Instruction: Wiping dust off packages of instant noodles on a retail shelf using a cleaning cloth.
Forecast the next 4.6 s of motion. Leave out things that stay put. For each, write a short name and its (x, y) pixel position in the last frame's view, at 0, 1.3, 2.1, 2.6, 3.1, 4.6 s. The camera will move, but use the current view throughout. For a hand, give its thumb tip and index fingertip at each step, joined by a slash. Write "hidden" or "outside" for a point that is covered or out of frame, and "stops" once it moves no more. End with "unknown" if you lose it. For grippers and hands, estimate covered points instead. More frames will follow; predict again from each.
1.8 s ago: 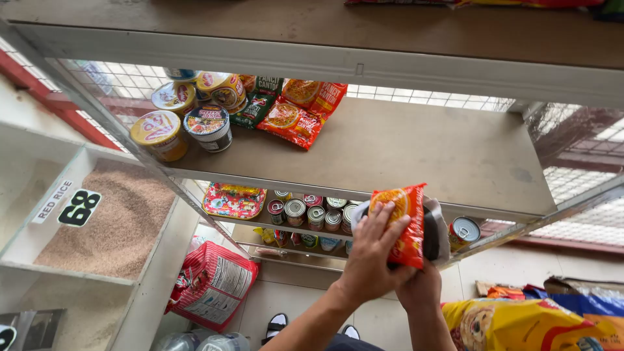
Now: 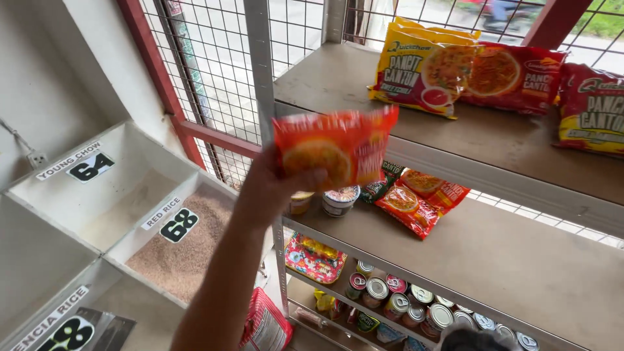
orange-red instant noodle packet: (333, 149) (495, 88) (492, 94) (534, 97) hidden hidden
orange-red instant noodle packet: (409, 208) (409, 208) (409, 208) (409, 208) (403, 210) (446, 260)
left hand: (328, 182)/(317, 149) (471, 83)/(504, 26) (480, 68)/(484, 60) (525, 129)/(542, 78) (407, 225)/(395, 198) (456, 286)/(418, 234)

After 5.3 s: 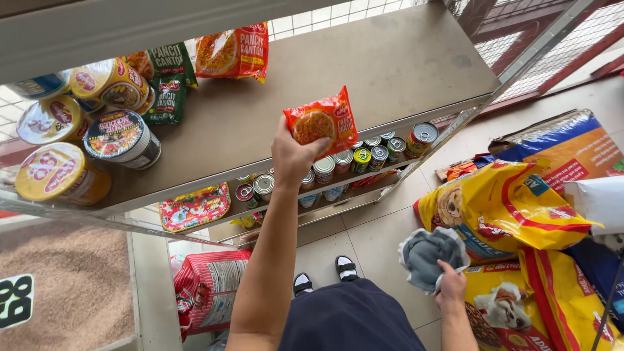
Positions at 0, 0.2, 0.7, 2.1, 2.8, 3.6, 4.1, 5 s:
orange-red instant noodle packet: (323, 124) (327, 140) (317, 185) (351, 185) (371, 121) (336, 171) (324, 171) (331, 168)
gray and white cleaning cloth: (432, 258) (444, 240) (400, 169) (346, 146) (343, 160) (375, 134) (365, 125) (376, 131)
left hand: (327, 141)/(307, 123) (319, 159)/(314, 143) (311, 200)/(303, 179) (353, 178)/(348, 160) (342, 176)/(332, 157) (338, 183)/(328, 164) (337, 180)/(326, 160) (332, 178)/(319, 161)
right hand: (444, 262)/(445, 262) (448, 252)/(448, 237) (403, 203)/(406, 181) (377, 160)/(358, 129) (374, 168)/(346, 152) (393, 141)/(377, 137) (393, 127)/(364, 125) (395, 140)/(375, 132)

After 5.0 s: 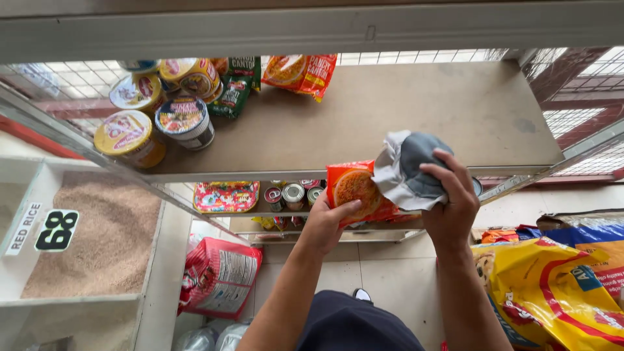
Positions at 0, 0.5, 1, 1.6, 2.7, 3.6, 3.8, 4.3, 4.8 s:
orange-red instant noodle packet: (361, 193) (350, 191) (335, 195) (395, 164) (351, 200) (347, 198) (394, 175) (390, 172) (386, 172)
gray and white cleaning cloth: (413, 171) (398, 162) (376, 170) (350, 189) (400, 171) (402, 172) (349, 189) (344, 195) (346, 193)
left hand: (360, 203)/(352, 184) (352, 205)/(344, 183) (353, 209)/(344, 187) (354, 215)/(345, 193) (349, 210)/(340, 193) (346, 210)/(337, 192) (352, 219)/(346, 196) (342, 215)/(341, 196) (342, 215)/(342, 196)
right hand: (430, 184)/(412, 172) (416, 178)/(395, 164) (398, 183)/(376, 172) (382, 204)/(352, 196) (418, 193)/(397, 171) (421, 187)/(402, 171) (381, 204)/(351, 192) (356, 215)/(354, 197) (364, 211)/(358, 197)

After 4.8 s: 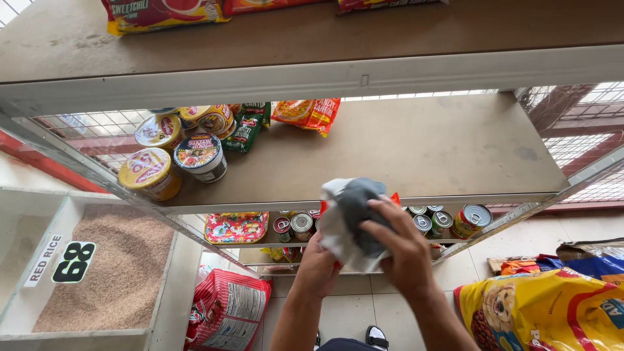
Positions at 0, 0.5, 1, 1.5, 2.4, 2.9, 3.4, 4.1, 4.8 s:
orange-red instant noodle packet: (394, 201) (333, 227) (354, 226) (360, 226) (360, 222) (364, 225) (350, 220) (395, 190) (335, 224)
gray and white cleaning cloth: (355, 221) (365, 223) (382, 199) (404, 196) (414, 198) (416, 203) (397, 203) (356, 220) (367, 204)
right hand: (372, 240)/(366, 225) (399, 234)/(368, 220) (409, 216)/(385, 197) (423, 209)/(403, 191) (431, 211)/(413, 194) (432, 212)/(416, 196) (426, 222)/(408, 194) (367, 229)/(373, 222) (378, 216)/(376, 190)

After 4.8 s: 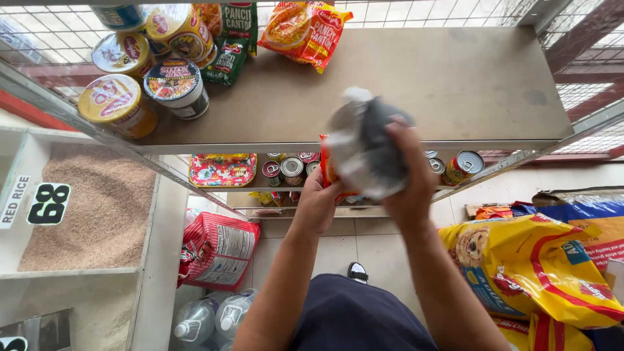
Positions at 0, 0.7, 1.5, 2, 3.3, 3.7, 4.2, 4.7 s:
orange-red instant noodle packet: (329, 168) (330, 165) (396, 133) (328, 169) (329, 168) (390, 145) (330, 182) (338, 168)
gray and white cleaning cloth: (369, 144) (369, 145) (348, 158) (366, 146) (367, 145) (339, 160) (358, 150) (373, 141)
right hand: (378, 158)/(380, 128) (380, 160)/(383, 130) (357, 163)/(361, 133) (381, 158)/(380, 126) (383, 163)/(381, 126) (359, 170)/(350, 137) (370, 164)/(372, 130) (383, 164)/(390, 127)

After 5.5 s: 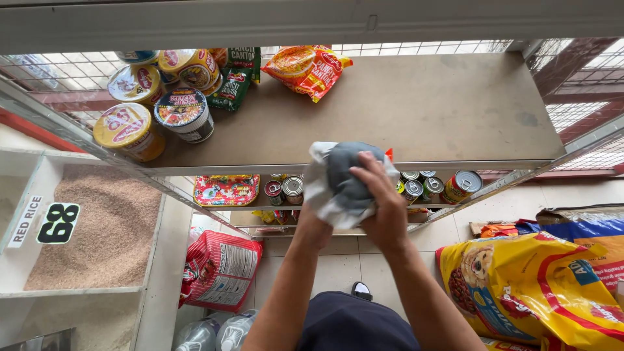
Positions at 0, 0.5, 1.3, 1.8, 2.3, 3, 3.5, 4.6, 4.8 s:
orange-red instant noodle packet: (388, 156) (388, 158) (387, 161) (387, 164) (389, 157) (344, 211) (380, 160) (328, 184) (334, 179)
gray and white cleaning cloth: (348, 181) (353, 173) (336, 183) (338, 187) (345, 175) (355, 166) (326, 179) (359, 169) (376, 171)
left hand: (347, 195)/(339, 179) (357, 201)/(352, 181) (349, 197)/(344, 180) (349, 197)/(344, 179) (351, 197)/(344, 177) (353, 195)/(346, 175) (339, 190)/(335, 176) (339, 194)/(333, 178) (322, 175)/(328, 172)
right hand: (355, 194)/(351, 167) (367, 185)/(363, 159) (361, 187)/(356, 158) (351, 200)/(348, 167) (359, 185)/(365, 153) (366, 178)/(376, 141) (351, 187)/(346, 152) (373, 184)/(372, 152) (387, 182)/(387, 153)

